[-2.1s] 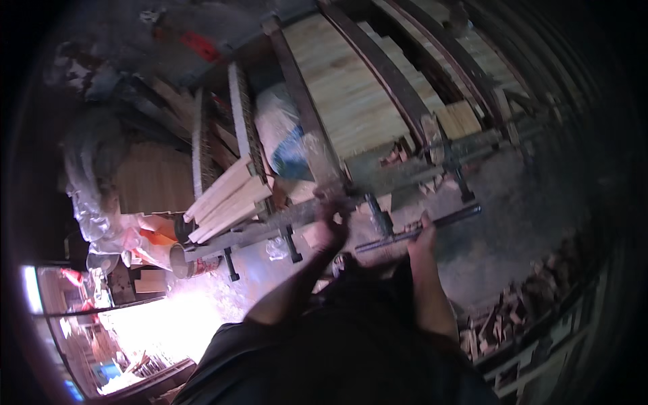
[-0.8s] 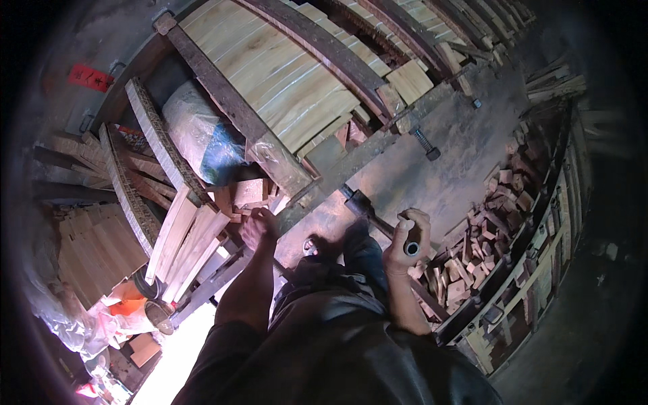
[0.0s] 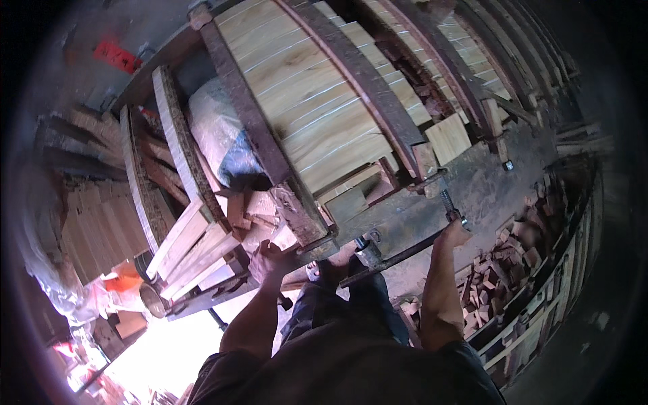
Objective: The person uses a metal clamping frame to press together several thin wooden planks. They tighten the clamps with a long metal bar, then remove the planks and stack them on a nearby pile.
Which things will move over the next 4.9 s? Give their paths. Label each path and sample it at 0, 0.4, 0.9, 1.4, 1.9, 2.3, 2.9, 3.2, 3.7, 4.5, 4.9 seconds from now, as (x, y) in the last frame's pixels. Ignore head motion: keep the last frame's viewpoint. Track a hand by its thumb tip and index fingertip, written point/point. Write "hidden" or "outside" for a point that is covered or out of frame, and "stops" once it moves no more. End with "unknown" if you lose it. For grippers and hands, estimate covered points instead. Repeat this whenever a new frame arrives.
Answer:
long T-handle socket wrench: (403, 255) (400, 254) (466, 258) (480, 239) (494, 235) (490, 224) (461, 237) (450, 238) (485, 250) (376, 294) (374, 282)
hex-head clamp screw: (449, 204) (449, 204) (449, 204) (449, 204) (467, 208) (464, 203) (431, 210) (431, 207) (449, 200) stops
left hand: (272, 242)/(270, 243) (264, 240)/(261, 240) (264, 238)/(262, 237) (264, 235)/(261, 233) (264, 237)/(261, 236) (263, 239)/(260, 238) (254, 246)/(255, 246) (258, 245)/(257, 243) (265, 243)/(263, 242) (354, 314)/(350, 310) (349, 306)/(345, 300)
right hand: (454, 214)/(458, 222) (396, 241)/(397, 245) (454, 250)/(457, 251) (470, 227)/(473, 225) (541, 218)/(543, 215) (542, 199)/(543, 197) (499, 192)/(500, 196) (482, 195)/(481, 197) (487, 237)/(488, 240) (380, 299)/(377, 287) (395, 252)/(382, 249)

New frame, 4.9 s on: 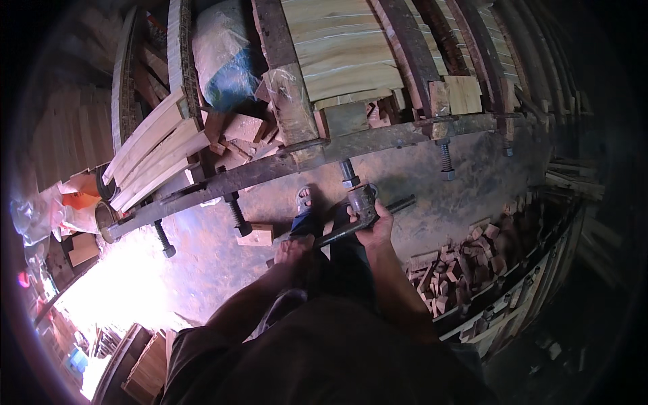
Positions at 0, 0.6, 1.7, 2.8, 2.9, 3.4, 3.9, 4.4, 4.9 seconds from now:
long T-handle socket wrench: (346, 230) (352, 218) (337, 221) (322, 223) (329, 224) (352, 230) (340, 230) (370, 228) (392, 225)
hex-head clamp screw: (348, 173) (348, 173) (345, 176) (341, 169) (343, 168) (363, 174) (352, 173) stops
left hand: (312, 253)/(308, 246) (325, 228)/(316, 221) (299, 233)/(287, 237) (293, 262)/(280, 263) (300, 266)/(286, 268) (352, 260)/(338, 265) (349, 264)/(342, 257) (341, 254)/(334, 247) (347, 249)/(344, 240)
right hand: (378, 199)/(364, 194) (371, 205)/(370, 191) (363, 208)/(356, 185) (305, 240)/(290, 237) (308, 241)/(292, 239) (350, 226)/(339, 218) (369, 206)/(364, 208) (412, 196)/(402, 197) (429, 206)/(424, 205)

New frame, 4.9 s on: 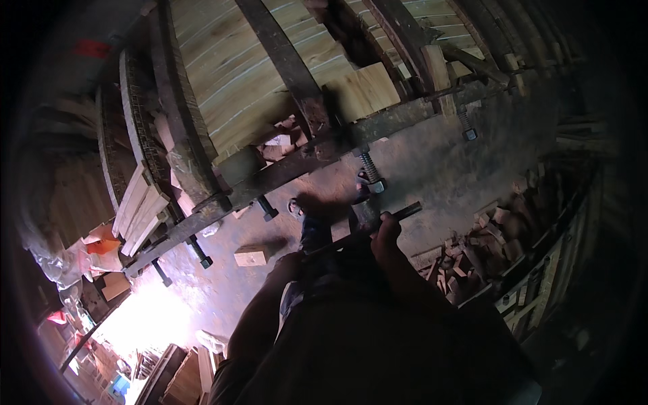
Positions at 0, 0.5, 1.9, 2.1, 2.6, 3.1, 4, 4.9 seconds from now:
long T-handle socket wrench: (346, 240) (366, 230) (361, 220) (345, 230) (356, 228) (361, 233) (280, 268) (295, 244)
hex-head clamp screw: (371, 172) (371, 172) (374, 167) (365, 171) (385, 168) (374, 171) stops
left hand: (305, 267)/(303, 258) (325, 251)/(323, 244) (328, 239)/(316, 243) (308, 251)/(303, 252) (334, 262)/(320, 264) (323, 250)/(316, 252) (231, 286)/(238, 291) (257, 253)/(263, 253)
right hand: (383, 216)/(380, 215) (399, 207)/(397, 208) (338, 239)/(333, 236) (338, 242)/(330, 240) (354, 241)/(333, 238) (387, 189)/(381, 186) (294, 236)/(312, 214) (294, 230)/(307, 207)

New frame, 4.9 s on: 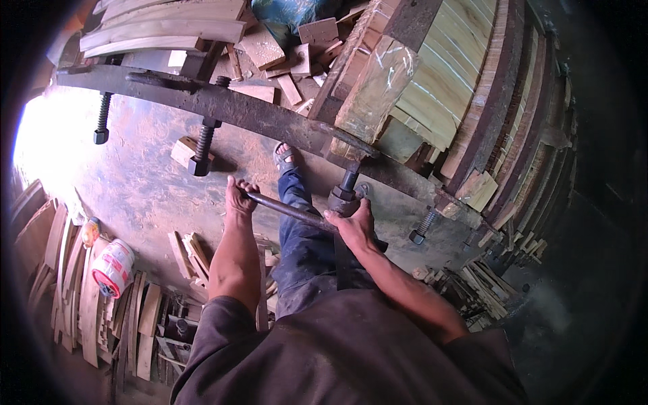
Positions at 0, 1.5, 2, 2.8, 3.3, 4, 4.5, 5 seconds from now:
long T-handle socket wrench: (299, 214) (292, 220) (330, 257) (312, 268) (279, 225) (282, 212) (280, 229) (282, 233)
hex-head clamp screw: (349, 180) (350, 177) (364, 206) (348, 182) stops
left hand: (226, 176)/(237, 184) (193, 205)/(207, 219) (292, 294)/(310, 298) (304, 292)/(305, 313) (191, 206)/(200, 222) (212, 179)/(222, 186) (198, 223)/(210, 245) (202, 230)/(216, 251)
right hand: (330, 212)/(353, 201) (255, 224)/(245, 206) (289, 263)/(275, 252) (337, 219)/(333, 209) (322, 201)/(331, 199) (321, 207)/(348, 198) (333, 205)/(338, 194) (336, 202)/(341, 194)

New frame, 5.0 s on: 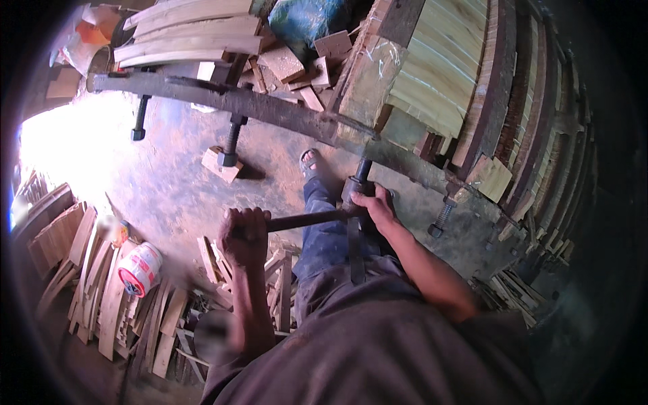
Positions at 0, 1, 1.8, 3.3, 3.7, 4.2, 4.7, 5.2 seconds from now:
long T-handle socket wrench: (302, 220) (332, 230) (373, 266) (393, 242) (392, 241) (398, 249) (441, 277) (425, 270)
hex-head clamp screw: (442, 220) (442, 220) (442, 220) (425, 211) (424, 211) (411, 196) (434, 215) (444, 217)
left hand: (227, 210)/(238, 230) (237, 225)/(254, 244) (321, 249)/(333, 273) (316, 204)/(322, 217) (316, 202)/(322, 214) (317, 232)/(331, 238) (405, 291)/(405, 295) (404, 267)/(395, 251)
right hand: (354, 195)/(359, 189) (279, 232)/(270, 217) (320, 261)/(312, 239) (378, 241)/(376, 239) (367, 240)/(363, 236) (379, 251)/(367, 244) (414, 275)/(401, 266) (530, 235)/(536, 229)

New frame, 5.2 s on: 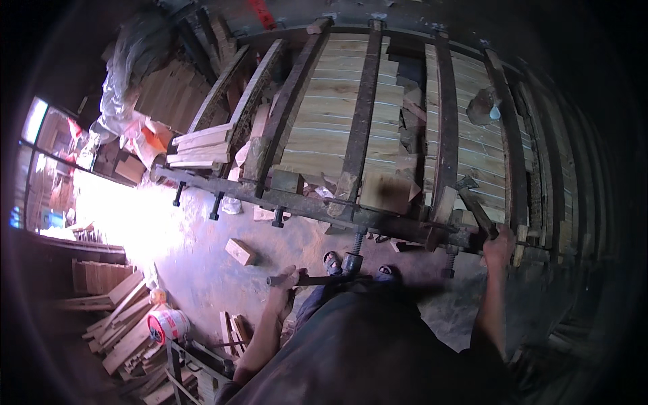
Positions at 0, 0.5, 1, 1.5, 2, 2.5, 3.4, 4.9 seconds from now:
wooden-handled hatchet: (478, 209) (477, 208) (522, 194) (486, 164) (361, 111) (361, 126) (390, 27) (363, 43)
left hand: (296, 275)/(296, 268) (293, 294)/(291, 286) (245, 306)/(244, 302) (221, 255)/(222, 251) (187, 203)/(188, 200) (245, 136)/(249, 128) (293, 121)/(281, 107) (292, 125)/(280, 111)
right hand: (494, 236)/(500, 225) (484, 226)/(484, 229) (497, 225)/(505, 225) (402, 163)/(423, 169) (335, 138)/(348, 138) (337, 146)/(347, 145) (347, 39)/(361, 38) (356, 52)/(362, 52)

